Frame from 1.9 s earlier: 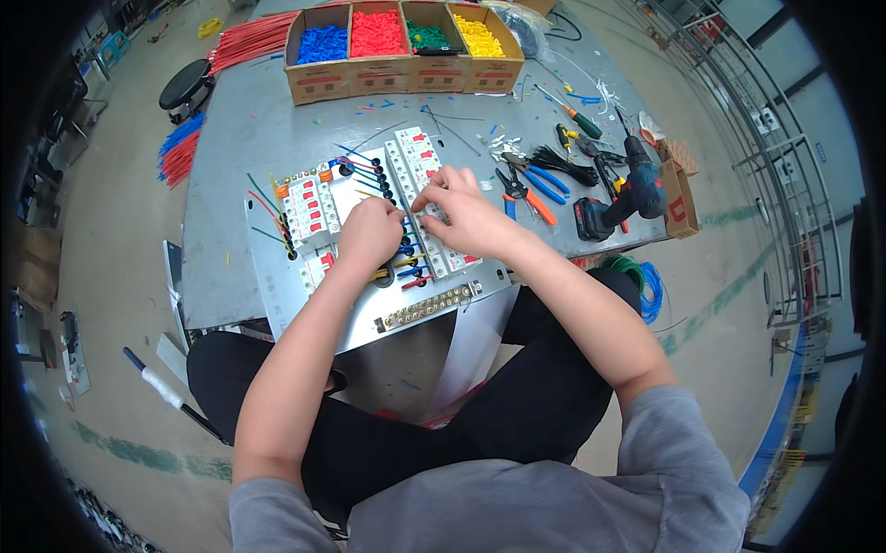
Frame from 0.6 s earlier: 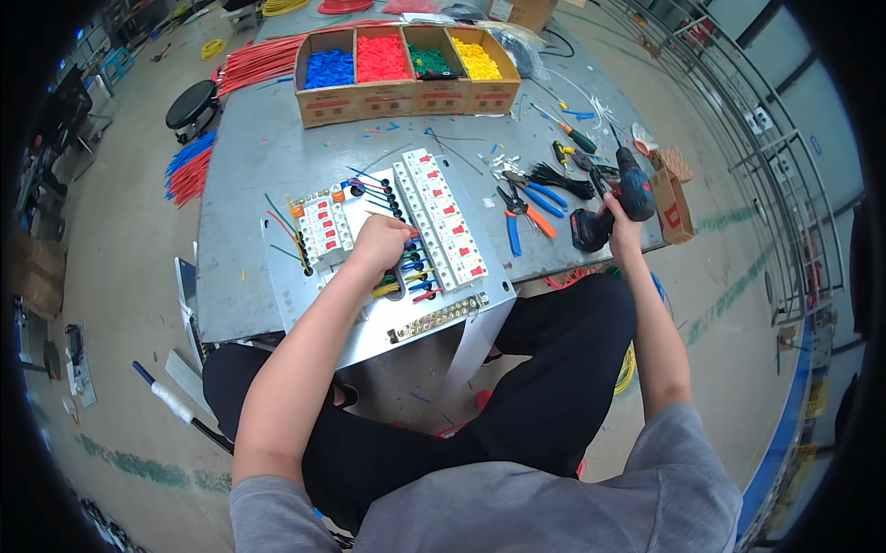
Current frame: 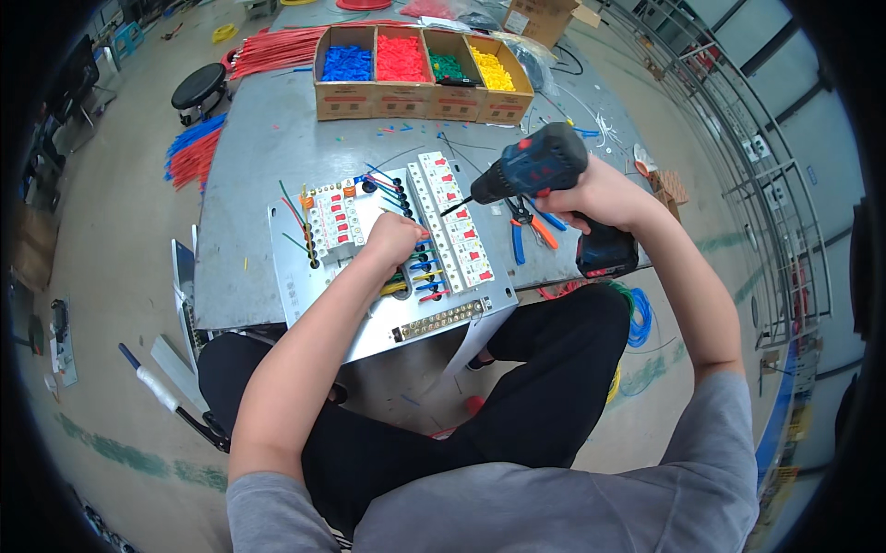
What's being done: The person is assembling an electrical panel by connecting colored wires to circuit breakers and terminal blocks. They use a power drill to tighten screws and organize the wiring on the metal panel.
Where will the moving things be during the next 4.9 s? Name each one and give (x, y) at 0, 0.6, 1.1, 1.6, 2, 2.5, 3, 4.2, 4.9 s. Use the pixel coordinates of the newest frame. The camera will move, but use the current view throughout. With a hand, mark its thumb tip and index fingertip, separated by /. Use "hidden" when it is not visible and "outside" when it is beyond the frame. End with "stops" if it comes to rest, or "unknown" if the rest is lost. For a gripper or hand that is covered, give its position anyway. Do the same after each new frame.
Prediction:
cordless power drill: (543, 166) (479, 166) (477, 164) (485, 160) (498, 167) (535, 170) (597, 162) (632, 210) (632, 210)
left hand: (420, 233)/(426, 233) (425, 233)/(429, 236) (428, 235)/(435, 239) (422, 245)/(422, 243) (382, 249)/(386, 237) (404, 247)/(395, 248) (397, 244)/(390, 250) (376, 258)/(376, 253) (448, 342)/(441, 305)
right hand: (544, 205)/(549, 200) (508, 202)/(506, 185) (510, 201)/(506, 183) (516, 202)/(508, 184) (521, 206)/(514, 188) (544, 219)/(543, 204) (576, 190)/(581, 183) (541, 279)/(547, 263) (432, 235)/(438, 228)

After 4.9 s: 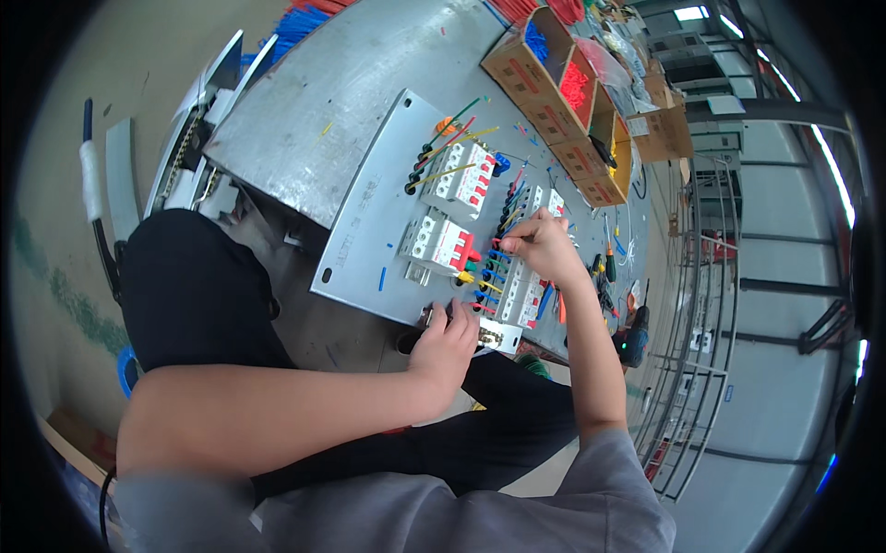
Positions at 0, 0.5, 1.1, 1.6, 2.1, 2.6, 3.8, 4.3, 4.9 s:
short blue wire: hidden hidden hidden (512, 221) (485, 221) (475, 220) (494, 216) (490, 225) (496, 228)
left hand: (456, 348)/(471, 312) (446, 349)/(477, 316) (459, 347)/(467, 329) (494, 233)/(489, 225) (477, 208)/(468, 208) (476, 210)/(470, 210) (473, 221)/(461, 210) (474, 222)/(468, 217) (475, 221)/(468, 219)
right hand: (502, 247)/(507, 243) (500, 237)/(507, 242) (524, 228)/(529, 223) (510, 223)/(512, 217) (490, 234)/(500, 224) (480, 229)/(502, 219) (508, 217)/(505, 222) (504, 227)/(502, 230) (510, 234)/(501, 233)

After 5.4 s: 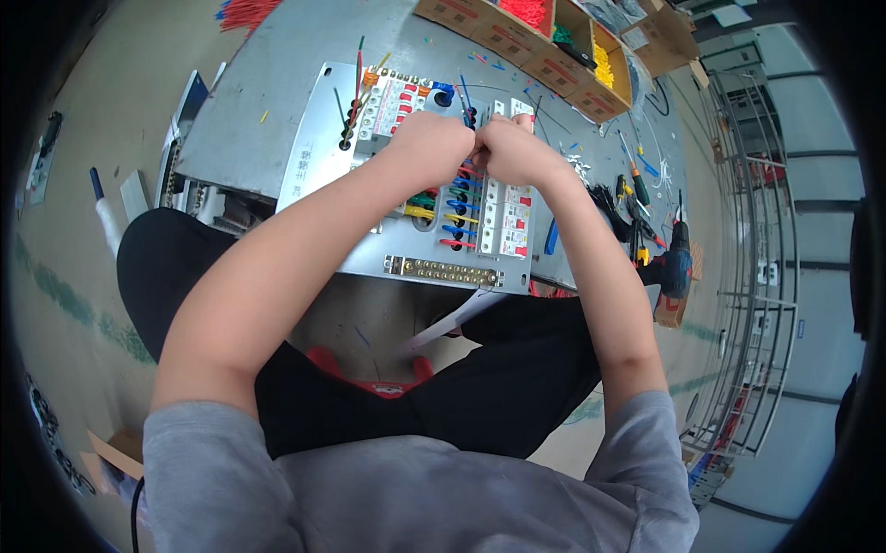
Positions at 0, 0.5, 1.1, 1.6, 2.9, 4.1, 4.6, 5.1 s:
cordless power drill: (673, 265) (673, 265) (673, 265) (673, 265) (673, 266) (616, 140) (593, 109) (662, 82)
short blue wire: (471, 162) (474, 160) (471, 162) (473, 164) (480, 172) (480, 181) (478, 185) (469, 160)
left hand: (438, 163)/(443, 158) (440, 167)/(447, 163) (447, 162)/(448, 163) (449, 160)/(453, 162) (460, 160)/(459, 162) (470, 165)/(464, 164) (468, 167)/(463, 167) (459, 164)/(461, 163)
right hand: (489, 164)/(477, 166) (491, 161)/(479, 166) (522, 188)/(509, 181) (574, 253)/(563, 244) (652, 258)/(651, 250) (605, 182)/(613, 182) (597, 163)/(613, 164) (661, 144)/(653, 124)

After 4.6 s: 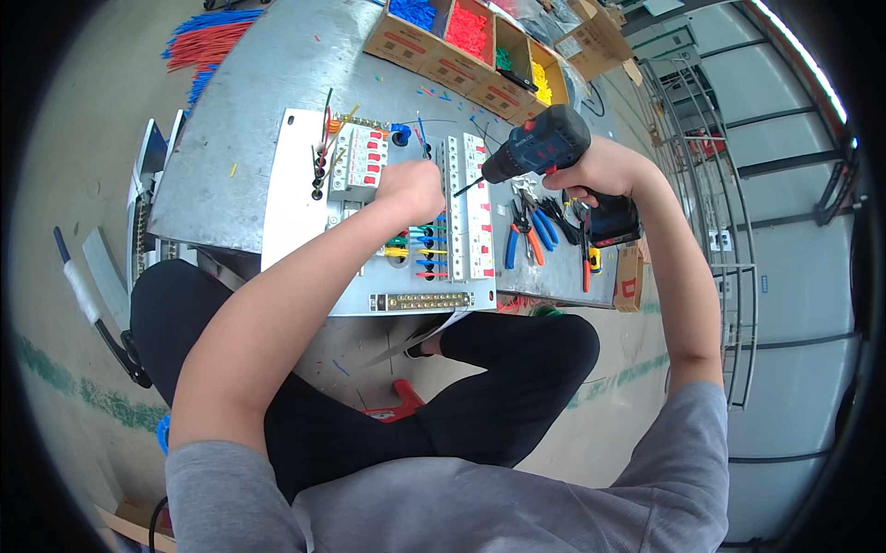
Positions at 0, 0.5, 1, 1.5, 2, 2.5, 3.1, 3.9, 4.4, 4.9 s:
cordless power drill: (545, 145) (607, 118) (651, 229) (629, 263) (625, 259) stops
short blue wire: (442, 216) (431, 194) (426, 197) stops
left hand: (429, 199)/(424, 200) (420, 197)/(421, 195) (391, 201)/(383, 197) (391, 198)/(390, 198) (391, 201)/(389, 202) (403, 214)/(397, 210) (407, 213)/(396, 215) (373, 279)/(389, 227) (371, 280)/(395, 250) (379, 276)/(385, 253)
right hand: (550, 187)/(563, 185) (605, 165)/(597, 147) (620, 221)/(621, 210) (595, 263)/(599, 257) (598, 257)/(596, 248) (570, 306)/(571, 314) (485, 232)/(482, 226) (439, 215)/(434, 210) (438, 215)/(429, 210) (431, 201)/(438, 198)

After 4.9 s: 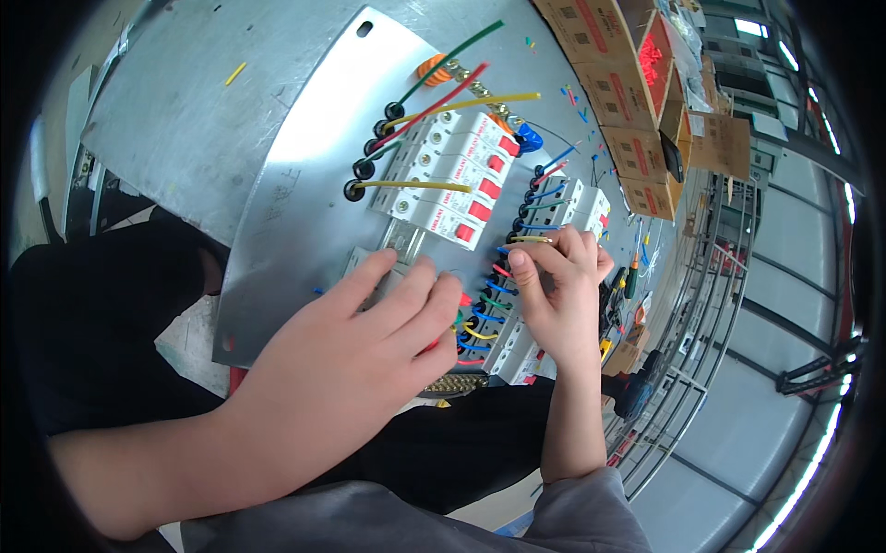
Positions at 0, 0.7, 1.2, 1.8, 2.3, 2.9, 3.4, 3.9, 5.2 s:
short yellow wire: (530, 239) (532, 238) (527, 238) (511, 223) (496, 214) (507, 224) stops
left hand: (401, 362)/(424, 336) (407, 365)/(412, 346) (415, 354)/(430, 327) (512, 217)/(506, 202) (477, 187)/(471, 170) (495, 213)/(485, 200) (481, 202)/(470, 188) (480, 205)/(471, 188) (489, 207)/(474, 205)
right hand: (510, 257)/(518, 254) (500, 250)/(521, 257) (520, 242)/(520, 247) (505, 216)/(521, 208) (494, 216)/(515, 206) (501, 209)/(508, 201) (512, 231)/(513, 213) (523, 227)/(521, 215) (521, 219)/(506, 217)

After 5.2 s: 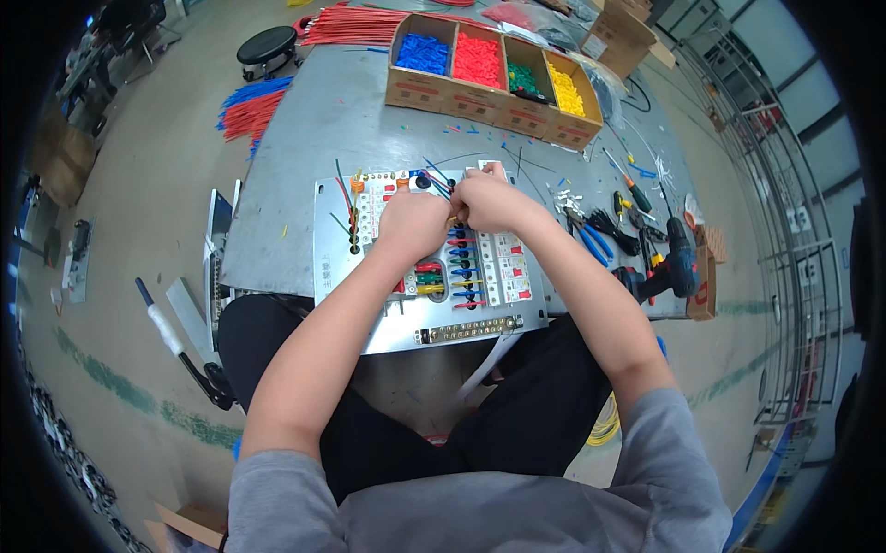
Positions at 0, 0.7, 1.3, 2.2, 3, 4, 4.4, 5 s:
cordless power drill: (677, 265) (677, 265) (677, 265) (677, 265) (677, 265) (677, 265) (676, 259) (573, 170)
short yellow wire: (454, 220) (469, 215) (468, 215) (468, 208) (463, 221) (461, 220) (469, 219) (477, 219)
left hand: (444, 221)/(439, 226) (441, 226)/(440, 223) (442, 227)/(441, 224) (442, 232)/(440, 224) (456, 222)/(440, 230) (452, 218)/(450, 222) (460, 217)/(457, 223) (463, 217)/(462, 222)
right hand: (471, 214)/(462, 219) (479, 209)/(477, 210) (481, 211)/(473, 215) (473, 215)/(465, 215) (510, 219)/(501, 216) (644, 318)/(654, 306) (656, 262)/(663, 248) (585, 212)/(594, 206)

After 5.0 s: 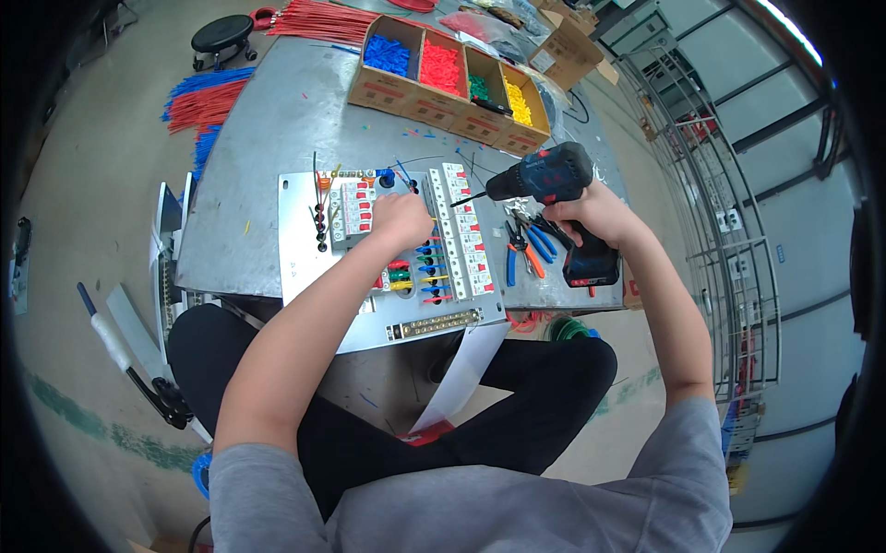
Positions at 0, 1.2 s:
cordless power drill: (554, 177) (503, 154)
right hand: (546, 213)/(553, 208) (517, 193)/(533, 188)

